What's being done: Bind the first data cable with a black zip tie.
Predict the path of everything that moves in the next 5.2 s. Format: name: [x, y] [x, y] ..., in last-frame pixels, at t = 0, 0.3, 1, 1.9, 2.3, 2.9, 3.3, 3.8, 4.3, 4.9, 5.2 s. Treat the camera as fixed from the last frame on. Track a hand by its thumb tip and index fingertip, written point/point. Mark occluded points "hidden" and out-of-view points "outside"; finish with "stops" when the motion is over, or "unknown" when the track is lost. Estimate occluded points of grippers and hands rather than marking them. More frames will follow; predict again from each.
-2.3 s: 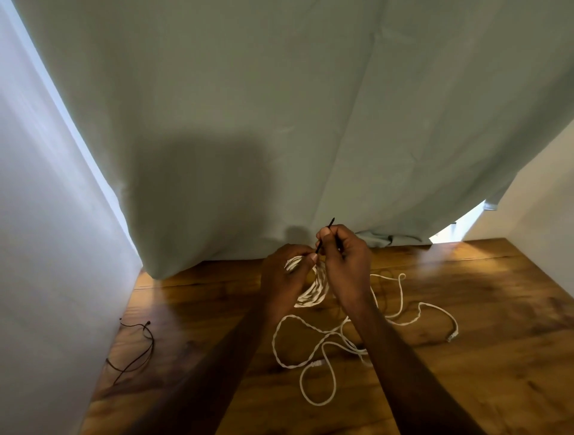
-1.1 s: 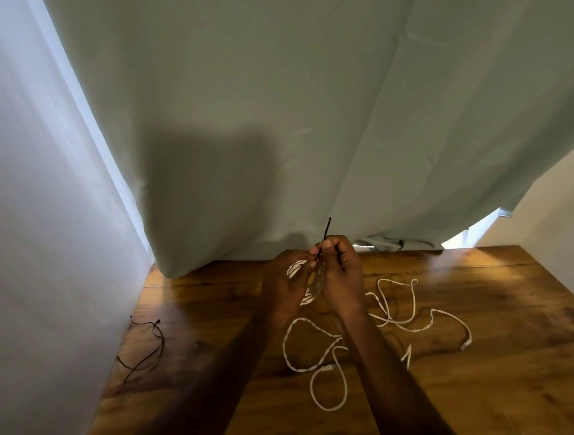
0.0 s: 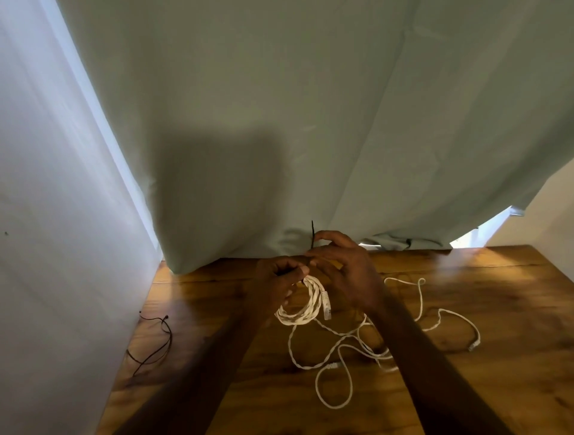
coiled white twisted data cable: [307, 302] [312, 290] [313, 290] [310, 292] [315, 290] [316, 285] [314, 290] [317, 291] [321, 298] stops
black zip tie: [312, 240] [310, 259] [307, 282] [313, 264] [321, 263] [319, 256] [316, 266] [320, 268] [324, 273] [327, 274] [326, 276]
left hand: [305, 268]/[307, 274] [303, 260]/[308, 257] [304, 270]/[307, 265] [309, 267]/[313, 265] [314, 268]/[317, 262] [315, 262]/[318, 256] [312, 269]/[317, 263] [315, 271]/[320, 264] [317, 276]/[323, 273] [323, 275]/[326, 274] [325, 279]/[327, 277]
right hand: [315, 258]/[306, 250] [306, 274]/[304, 260] [344, 258]/[339, 257] [322, 268]/[313, 264] [326, 258]/[324, 250] [328, 254]/[324, 246] [322, 271]/[315, 267] [323, 273]/[318, 270] [326, 280]/[323, 278] stops

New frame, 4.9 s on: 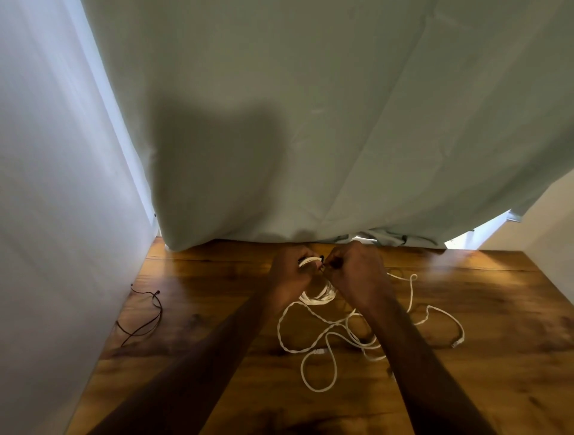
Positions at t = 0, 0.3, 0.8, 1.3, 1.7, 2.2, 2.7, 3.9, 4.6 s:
coiled white twisted data cable: [317, 285] [317, 287] [313, 286] [306, 277] [308, 277] [309, 279] [312, 277] [309, 280] [311, 288]
left hand: [318, 262]/[321, 261] [319, 265]/[321, 264] [314, 264]/[320, 259] [311, 255]/[314, 250] [311, 254]/[316, 250] [305, 249]/[313, 254] [306, 252]/[313, 246] [305, 252]/[310, 249] [309, 257]/[317, 254]
right hand: [324, 267]/[322, 263] [322, 269]/[320, 265] [327, 265]/[321, 263] [318, 266]/[319, 256] [327, 258]/[323, 253] [322, 254]/[315, 253] [325, 254]/[322, 251] [316, 262]/[313, 258] [320, 267]/[312, 262]

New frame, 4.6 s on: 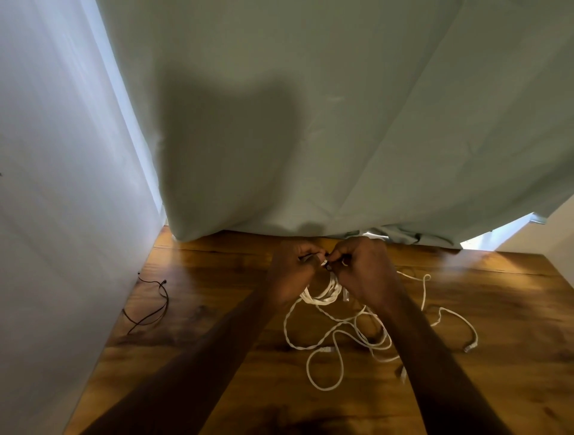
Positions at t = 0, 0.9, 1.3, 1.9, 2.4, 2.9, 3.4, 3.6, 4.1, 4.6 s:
coiled white twisted data cable: [322, 286] [322, 291] [323, 293] [326, 300] [329, 305] [325, 290] [320, 282] [319, 283] [327, 285] [315, 291]
black zip tie: [326, 259] [328, 266] [326, 266] [328, 273] [336, 279] [329, 263] [331, 257] [332, 259] [331, 255] [320, 267]
left hand: [320, 254]/[329, 251] [321, 259]/[327, 257] [321, 261]/[327, 259] [324, 268]/[332, 266] [326, 273]/[334, 272] [319, 256]/[323, 257] [321, 249]/[323, 252] [322, 251]/[327, 252] [322, 250]/[327, 252] [302, 257]/[306, 262]
right hand: [332, 265]/[324, 260] [335, 269]/[328, 263] [335, 265]/[328, 265] [337, 275]/[330, 269] [336, 294]/[337, 276] [331, 267]/[338, 260] [343, 260]/[339, 254] [346, 260]/[340, 256] [338, 258]/[340, 254] [328, 266]/[328, 265]

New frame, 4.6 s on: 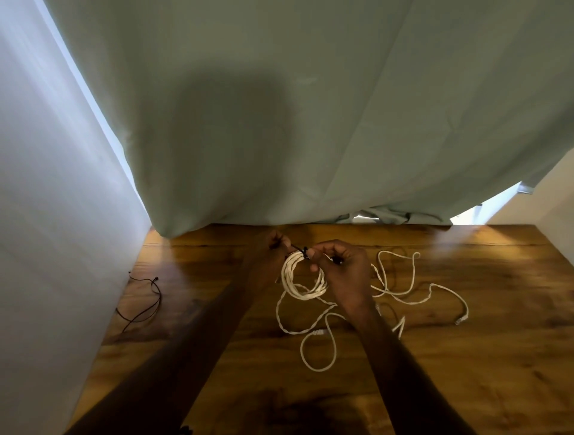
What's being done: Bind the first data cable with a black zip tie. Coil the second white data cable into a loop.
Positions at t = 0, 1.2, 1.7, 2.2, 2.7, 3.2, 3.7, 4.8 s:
coiled white twisted data cable: [303, 276] hidden [215, 281] stops
black zip tie: [304, 252] hidden [224, 270] [228, 272] [228, 272] [228, 272] hidden hidden
smooth white data cable: [334, 315] [334, 315] [334, 315] [334, 315] [362, 328] [361, 281] [399, 166] [367, 62]

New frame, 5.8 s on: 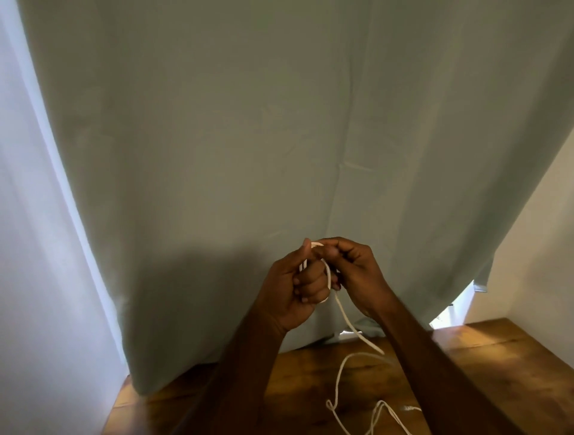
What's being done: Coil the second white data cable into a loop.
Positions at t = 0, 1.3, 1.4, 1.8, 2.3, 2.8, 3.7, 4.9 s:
smooth white data cable: [328, 278] [313, 294] [308, 297] [319, 322] [310, 325] [280, 331] [295, 327] [288, 312]
left hand: [312, 243]/[340, 253] [309, 280]/[320, 301] [305, 272]/[321, 312] [309, 294]/[310, 320] [278, 291]/[313, 296] [261, 290]/[284, 285] [291, 314]/[303, 339] [266, 274]/[284, 270]
right hand: [324, 247]/[312, 249] [315, 293]/[313, 293] [315, 289]/[317, 291] [308, 289]/[305, 299] [314, 297]/[302, 319] [292, 346]/[296, 365] [294, 328]/[301, 327] [302, 329]/[289, 318]

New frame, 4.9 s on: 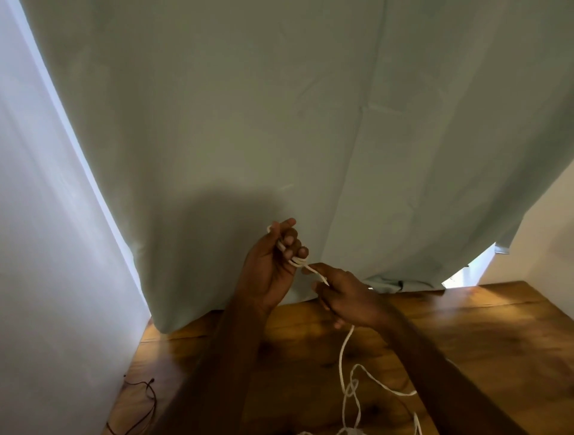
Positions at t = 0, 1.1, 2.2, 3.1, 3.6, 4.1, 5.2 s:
smooth white data cable: [300, 263] [319, 271] [294, 229] [317, 240] [312, 248] [318, 249] [296, 250]
loose white twisted data cable: hidden hidden [352, 389] [367, 364] [342, 358] [394, 392] [394, 392]
left hand: [278, 225]/[297, 221] [323, 241]/[316, 268] [300, 191]/[302, 191] [297, 205]/[309, 237] [295, 215]/[303, 244] [302, 220]/[308, 248] [306, 245]/[314, 250]
right hand: [314, 280]/[301, 269] [320, 238]/[312, 260] [312, 283]/[313, 286] [336, 230]/[329, 241] [356, 271]/[358, 274] [352, 274]/[356, 266] [326, 316]/[309, 307]

